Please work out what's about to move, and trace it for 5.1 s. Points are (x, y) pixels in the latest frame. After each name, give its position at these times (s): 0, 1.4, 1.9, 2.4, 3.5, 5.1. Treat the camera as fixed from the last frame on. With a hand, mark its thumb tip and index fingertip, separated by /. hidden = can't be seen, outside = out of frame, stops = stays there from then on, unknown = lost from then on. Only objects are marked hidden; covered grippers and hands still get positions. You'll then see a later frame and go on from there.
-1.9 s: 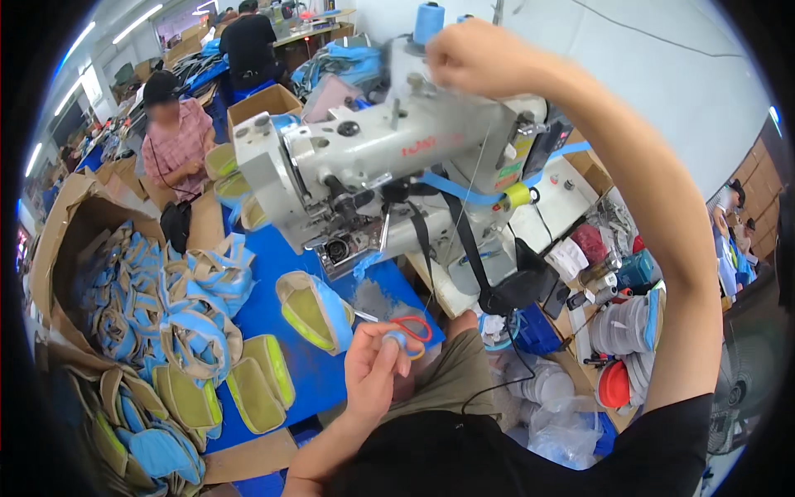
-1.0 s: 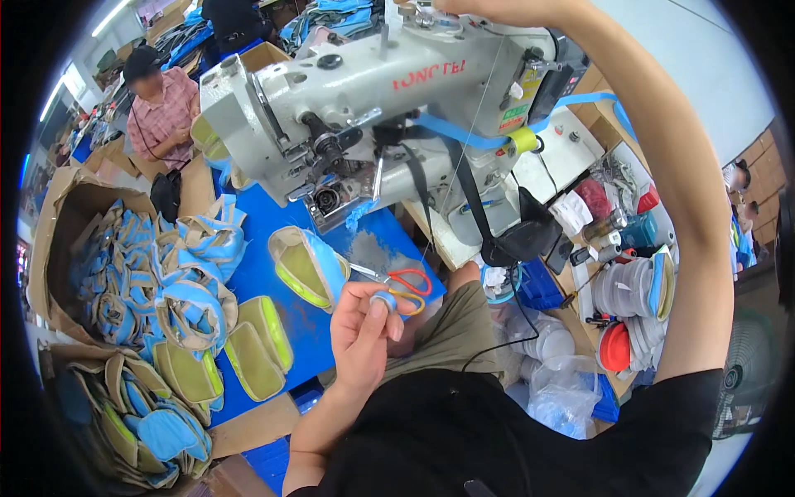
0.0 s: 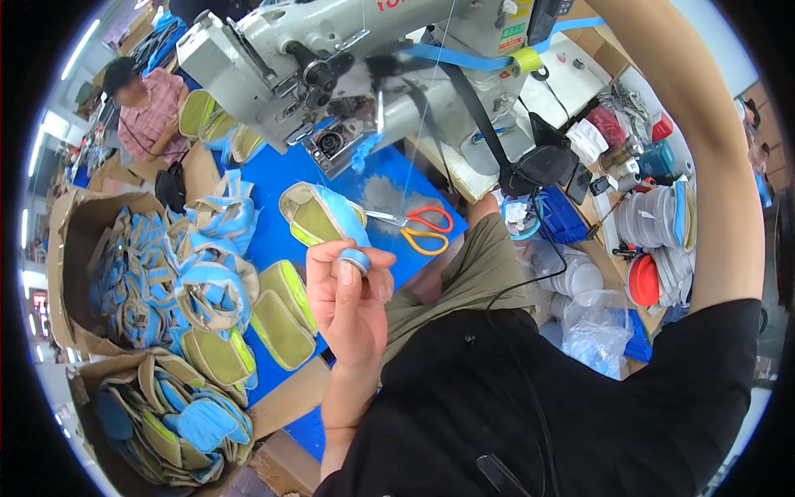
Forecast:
scissors with red and yellow handles: (407, 224) (502, 70) (449, 209) (379, 235) stops
small bobbin of blue thread: (354, 261) hidden hidden (373, 212) (327, 144) (327, 144)
right hand: outside (571, 69)/(455, 62) (434, 212)/(430, 173) (389, 225)/(380, 209) (364, 143)/(358, 140) outside

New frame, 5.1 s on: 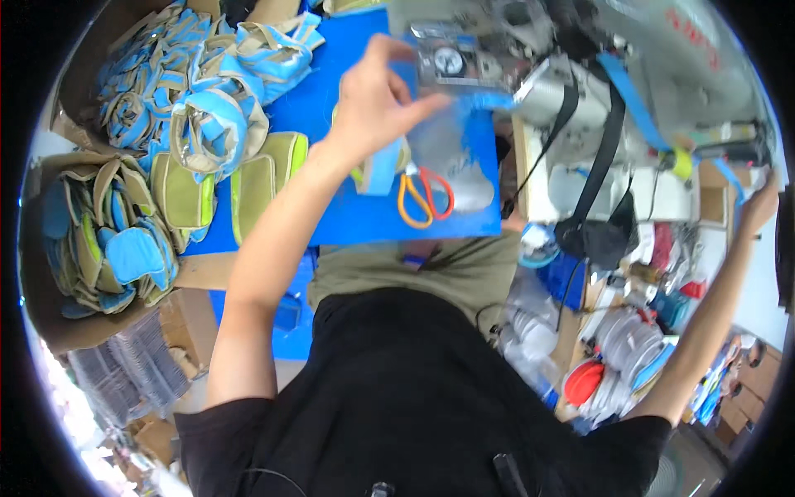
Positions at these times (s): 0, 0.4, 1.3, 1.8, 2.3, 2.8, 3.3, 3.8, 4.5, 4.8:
blue and olive fabric pouch: (376, 162) (376, 162) (376, 162) (376, 162) (366, 155) (360, 171) (353, 166) stops
long blue binding tape: (634, 102) (634, 102) (634, 102) (634, 102) (634, 102) (634, 102) (634, 102) (634, 102) (644, 112) (646, 113)
frayed blue tape end piece: (487, 102) (487, 102) (487, 102) (487, 102) (487, 102) (487, 102) (487, 102) (487, 102) (403, 94) (398, 86)
metal swing-out tape binder guide: (532, 80) (532, 80) (532, 80) (532, 80) (532, 80) (532, 80) (532, 80) (532, 80) (487, 70) (481, 69)
left hand: (442, 102)/(409, 57) (434, 96)/(404, 53) (382, 129)/(378, 129) (355, 162)/(354, 152) (359, 200)/(358, 199) (401, 126)/(405, 117) (375, 110)/(378, 106) (455, 122)/(456, 93) (409, 104)/(397, 89) (412, 91)/(409, 81)

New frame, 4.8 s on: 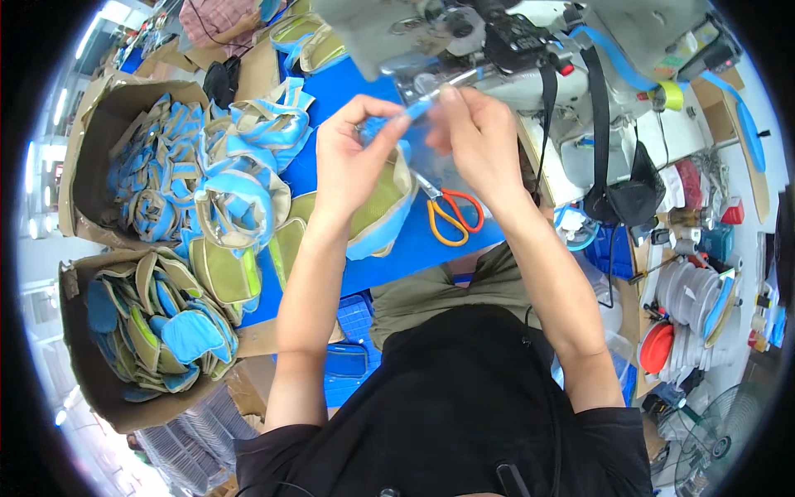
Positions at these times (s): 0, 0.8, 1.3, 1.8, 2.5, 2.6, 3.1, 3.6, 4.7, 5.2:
scissors with red and yellow handles: (441, 200) (465, 210) (471, 181) (485, 200) (466, 175) (452, 177) (441, 190) (474, 215) (486, 189) (486, 189)
blue and olive fabric pouch: (379, 206) (379, 206) (379, 206) (379, 206) (379, 206) (379, 206) (379, 206) (379, 206) (384, 212) (380, 238)
long blue binding tape: (616, 60) (617, 62) (607, 62) (605, 66) (595, 68) (597, 70) (594, 69) (598, 77) (600, 87) (600, 87)
frayed blue tape end piece: (391, 122) (383, 122) (373, 135) hidden hidden hidden hidden hidden hidden hidden
left hand: (405, 122)/(400, 114) (399, 127)/(395, 121) (383, 135)/(382, 125) (391, 120)/(361, 92) (415, 104)/(412, 107) (413, 104)/(410, 106) (412, 102)/(408, 109) (418, 104)/(406, 109) (370, 208)/(368, 214) (377, 222)/(373, 200)
right hand: (445, 89)/(431, 117) (473, 236)/(472, 195) (472, 213)/(458, 175) (494, 222)/(466, 197) (485, 174)/(443, 172) (461, 183)/(432, 172) (445, 193)/(422, 175) (462, 243)/(473, 209) (393, 239)/(398, 212) (409, 250)/(412, 233)

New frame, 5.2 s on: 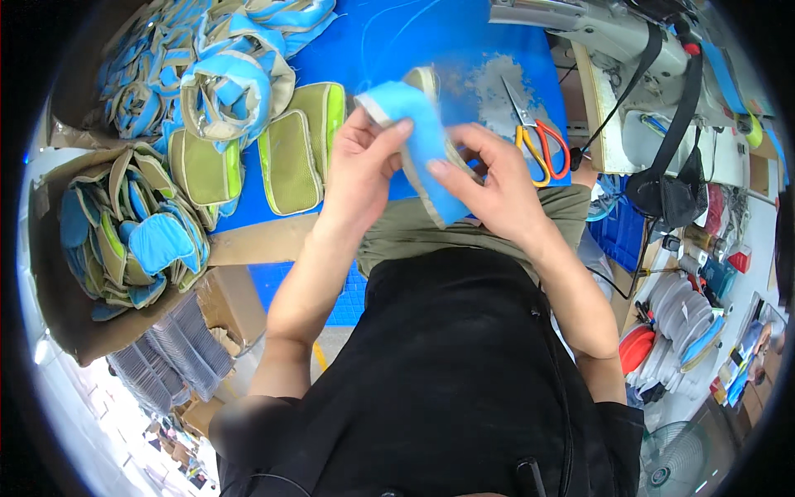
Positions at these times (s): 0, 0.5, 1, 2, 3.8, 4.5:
blue and olive fabric pouch: (416, 143) (408, 123) (447, 227) (489, 193) (481, 149) (469, 172)
left hand: (403, 126)/(403, 99) (338, 92)/(352, 90) (443, 155)/(453, 137) (457, 139)/(469, 164) (378, 155)/(376, 154) (393, 170)/(373, 169)
right hand: (437, 170)/(443, 150) (468, 166)/(469, 150) (488, 240)/(486, 228) (492, 195)/(494, 180) (491, 147)/(457, 156) (497, 183)/(512, 168)

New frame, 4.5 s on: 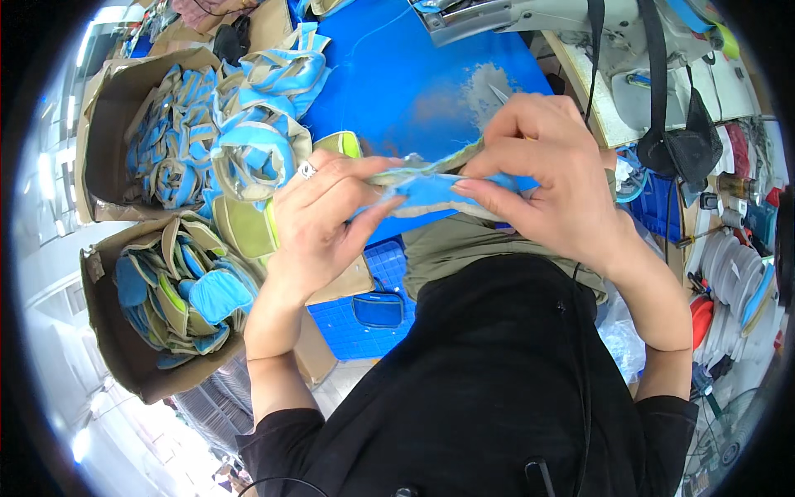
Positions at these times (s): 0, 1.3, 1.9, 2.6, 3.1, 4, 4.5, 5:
blue and olive fabric pouch: (429, 189) (432, 202) (417, 191) (416, 96) (418, 76) (419, 50) (416, 61) (432, 87)
left hand: (391, 201)/(371, 204) (393, 186)/(363, 199) (400, 135)/(354, 117) (402, 22)/(413, 4) outside (431, 41)/(432, 46) (375, 43)/(412, 44) (470, 147)/(477, 133)
right hand: (476, 190)/(485, 173) (478, 184)/(514, 183) (457, 178)/(434, 162) (448, 65)/(424, 55) (446, 35)/(427, 31) (455, 54)/(444, 49) (454, 86)/(447, 63) (461, 95)/(452, 75)

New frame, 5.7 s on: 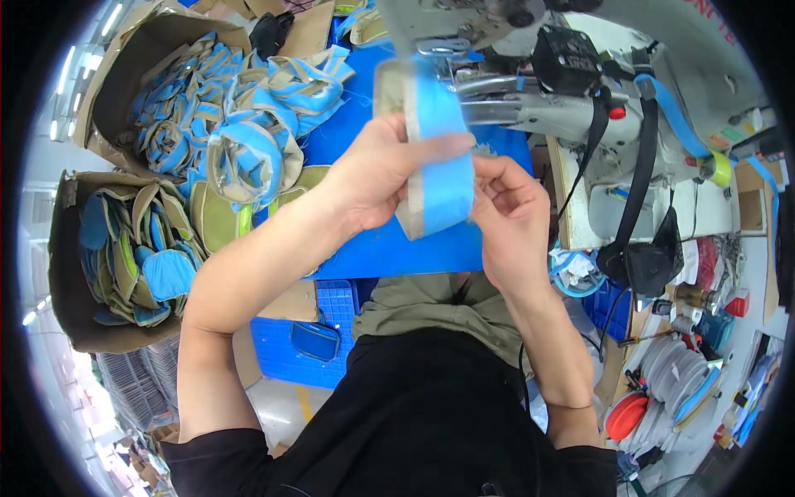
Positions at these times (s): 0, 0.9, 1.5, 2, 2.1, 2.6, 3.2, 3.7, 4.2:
blue and olive fabric pouch: (425, 147) (442, 136) (411, 170) (397, 164) (411, 142) (422, 142) (429, 129) (395, 161) (406, 137)
left hand: (466, 136)/(459, 139) (405, 81)/(425, 79) (388, 229)/(399, 205) (397, 123)/(390, 91) (390, 110)/(374, 76) (441, 160)/(449, 141) (444, 140)/(453, 124) (424, 122)/(430, 94) (432, 133)/(433, 110)
right hand: (462, 188)/(455, 168) (465, 183)/(444, 175) (457, 212)/(432, 212) (420, 205)/(427, 215) (462, 161)/(466, 159) (434, 156)/(444, 143) (444, 137)/(447, 131) (405, 188)/(389, 211) (418, 132)/(440, 120)

